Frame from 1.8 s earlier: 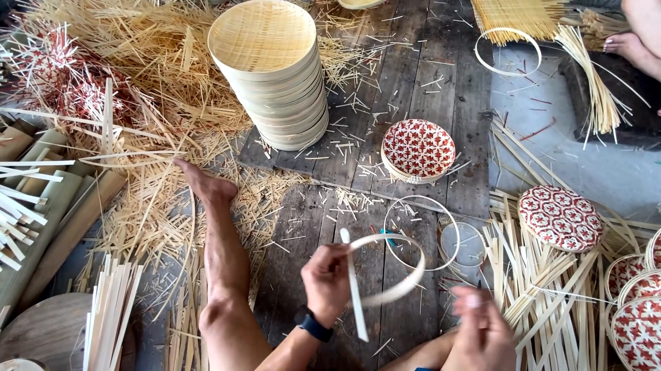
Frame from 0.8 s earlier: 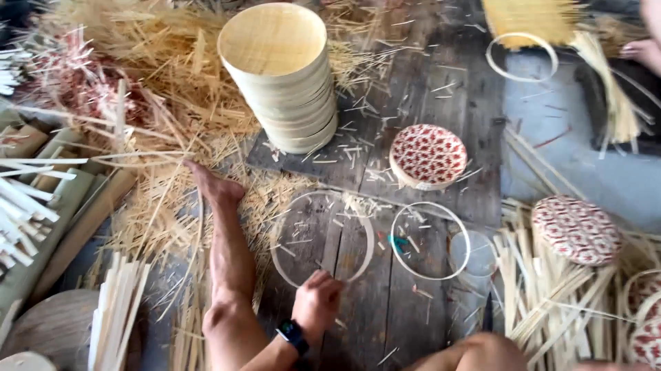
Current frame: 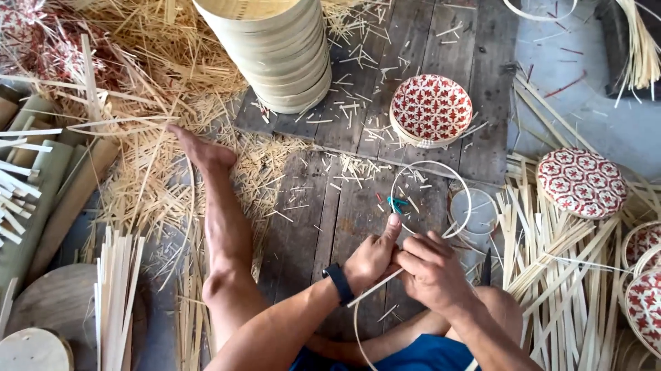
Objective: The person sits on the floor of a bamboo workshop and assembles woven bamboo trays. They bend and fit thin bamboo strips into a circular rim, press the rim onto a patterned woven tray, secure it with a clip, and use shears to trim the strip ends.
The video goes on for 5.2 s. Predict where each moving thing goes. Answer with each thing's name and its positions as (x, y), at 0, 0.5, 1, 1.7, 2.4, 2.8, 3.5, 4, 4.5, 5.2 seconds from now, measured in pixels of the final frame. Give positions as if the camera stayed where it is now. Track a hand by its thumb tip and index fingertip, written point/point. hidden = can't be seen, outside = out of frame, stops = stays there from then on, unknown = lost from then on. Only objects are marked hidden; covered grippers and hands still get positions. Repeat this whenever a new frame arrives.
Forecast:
bamboo hoop: (398, 319) (416, 244) (427, 199) stops
flat bamboo rim strip: hidden hidden hidden (396, 270) (455, 312) (418, 301) (404, 306) (405, 293) (405, 215) (408, 224)
thin bamboo binding strip: hidden hidden hidden (460, 331) (650, 326) (430, 301) (429, 317) (421, 285) (414, 247) (411, 261)
left hand: (392, 218)/(388, 265) (334, 223)/(344, 240) (347, 263)/(347, 271) (293, 191)/(304, 172) (307, 201)/(315, 191) (387, 243)/(402, 247) (407, 275)/(404, 279) (402, 259)/(406, 269) (387, 244)/(397, 243) (390, 247)/(396, 247)
right hand: (404, 266)/(398, 261) (466, 233)/(474, 230) (535, 308)/(548, 318) (471, 333)/(463, 323) (588, 296)/(614, 292) (430, 282)/(418, 269) (428, 280)/(423, 276) (421, 274)/(430, 253) (432, 266)/(436, 262) (429, 279)/(434, 278)

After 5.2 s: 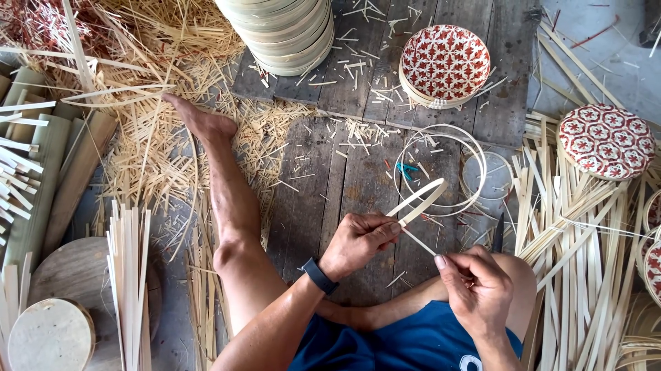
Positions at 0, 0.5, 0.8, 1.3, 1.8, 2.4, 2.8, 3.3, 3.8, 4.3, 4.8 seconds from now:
flat bamboo rim strip: (416, 203) (423, 211) (448, 244) (406, 206) (449, 241) (442, 217) (385, 216) (493, 283) (414, 191) (458, 206) (420, 289)
thin bamboo binding strip: (419, 242) (422, 245) (417, 237) (413, 200) (387, 199) (380, 213) (376, 222) (437, 271) (404, 229) (399, 225) (395, 221)
left hand: (396, 228)/(403, 228) (398, 231)/(405, 236) (412, 252)/(416, 263) (395, 241)/(397, 241) (411, 252)/(416, 259) (401, 247)/(406, 254) (396, 247)/(406, 244) (433, 284)/(437, 293) (397, 230)/(401, 220) (386, 238)/(386, 228) (392, 246)/(393, 248)
right hand: (439, 261)/(444, 260) (441, 261)/(445, 261) (419, 230)/(420, 225) (410, 236)/(409, 227) (389, 208)/(383, 219) (429, 244)/(421, 250) (412, 248)/(411, 234) (434, 237)/(430, 251) (412, 245)/(409, 239) (398, 234)/(395, 231) (401, 247)/(394, 241)

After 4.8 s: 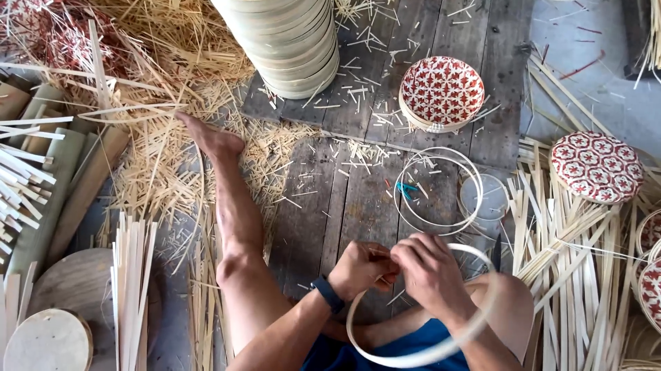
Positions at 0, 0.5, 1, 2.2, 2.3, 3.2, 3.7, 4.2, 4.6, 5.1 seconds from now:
bamboo hoop: (437, 195) (437, 195) (437, 195) (437, 195) (437, 195) (434, 178) (506, 208) stops
bamboo hoop: (442, 187) (442, 187) (442, 187) (442, 187) (442, 187) (440, 169) (510, 202) stops
flat bamboo rim strip: (421, 305) (385, 292) (396, 304) (388, 195) (363, 192) (401, 264) (434, 252) (449, 250) (390, 259) (386, 233)
red and white woven tray: (442, 91) (442, 91) (442, 91) (442, 91) (442, 91) (442, 91) (444, 93) (403, 123) (386, 215) (384, 212)
left hand: (393, 262)/(394, 264) (394, 253)/(396, 257) (393, 244)/(391, 252) (379, 253)/(385, 252) (362, 252)/(371, 249) (403, 143)/(395, 140) (401, 107)/(396, 106) (353, 148)/(353, 149) (343, 246)/(340, 246) (368, 203)/(366, 190)
right hand: (402, 262)/(396, 256) (410, 253)/(415, 249) (409, 265)/(408, 258) (408, 291)/(414, 302) (483, 286)/(480, 289) (423, 232)/(427, 230) (457, 226)/(459, 227) (478, 214)/(480, 210) (415, 212)/(417, 210) (398, 199)/(399, 197)

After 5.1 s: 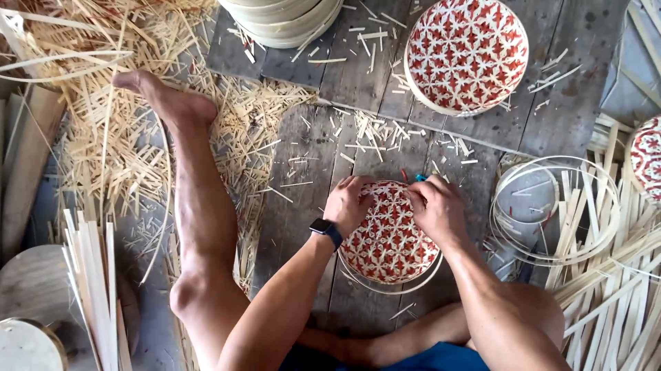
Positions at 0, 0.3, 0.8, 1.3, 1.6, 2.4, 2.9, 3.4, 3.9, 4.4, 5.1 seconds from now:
flat bamboo rim strip: (390, 239) (388, 238) (388, 238) (388, 239) (389, 240) (384, 241) (385, 236) (387, 238) (389, 234) (390, 233) (387, 221)
left hand: (370, 197)/(370, 179) (374, 187)/(375, 179) (377, 186)/(376, 178) (375, 187)/(375, 182) (375, 188)/(375, 185) (375, 189)/(375, 183) (357, 281)/(357, 258) (357, 279)/(352, 268) (356, 276)/(352, 270) (358, 278)/(356, 267) (364, 268)/(362, 256)
right hand: (411, 194)/(412, 191) (410, 189)/(413, 188) (413, 196)/(417, 197) (398, 187)/(401, 186) (409, 182)/(411, 179) (411, 191)/(402, 185) (399, 293)/(398, 283) (400, 292)/(396, 286) (400, 285)/(401, 283) (405, 287)/(395, 281) (402, 271)/(400, 271)

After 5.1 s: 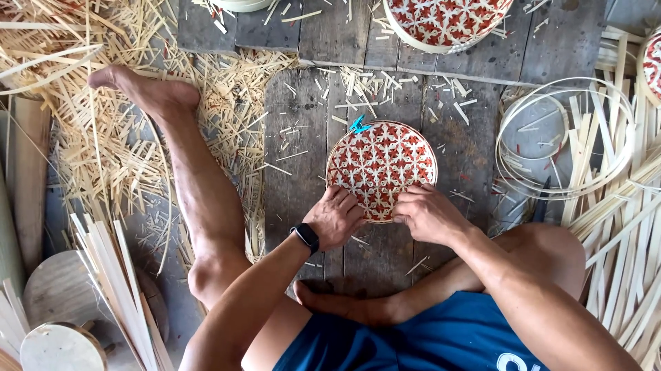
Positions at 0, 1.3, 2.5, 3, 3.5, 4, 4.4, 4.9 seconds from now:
right hand: (402, 220)/(400, 220) (355, 128)/(369, 123) (417, 148)/(424, 138) (411, 217)/(406, 218) (399, 219)/(394, 209) (415, 221)/(403, 220) (405, 218)/(400, 220) (392, 205)/(393, 199)

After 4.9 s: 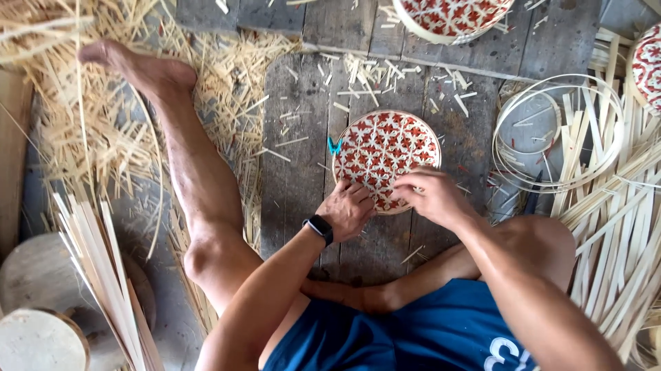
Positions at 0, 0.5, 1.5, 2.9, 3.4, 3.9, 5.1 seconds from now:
flat bamboo rim strip: (386, 163) (383, 162) (383, 162) (374, 170) (378, 168) (377, 170) (369, 157)
red and white woven tray: (386, 162) (383, 161) (383, 161) (374, 169) (378, 167) (377, 169) (368, 156)
left hand: (372, 212)/(369, 205) (373, 211)/(368, 206) (373, 213)/(367, 208) (362, 220)/(347, 208) (366, 216)/(355, 203) (364, 216)/(357, 201) (343, 211)/(348, 204)
right hand: (400, 195)/(401, 188) (409, 201)/(402, 203) (406, 204)/(405, 204) (345, 138)/(339, 113) (364, 123)/(376, 120) (412, 131)/(421, 127) (371, 211)/(368, 204)

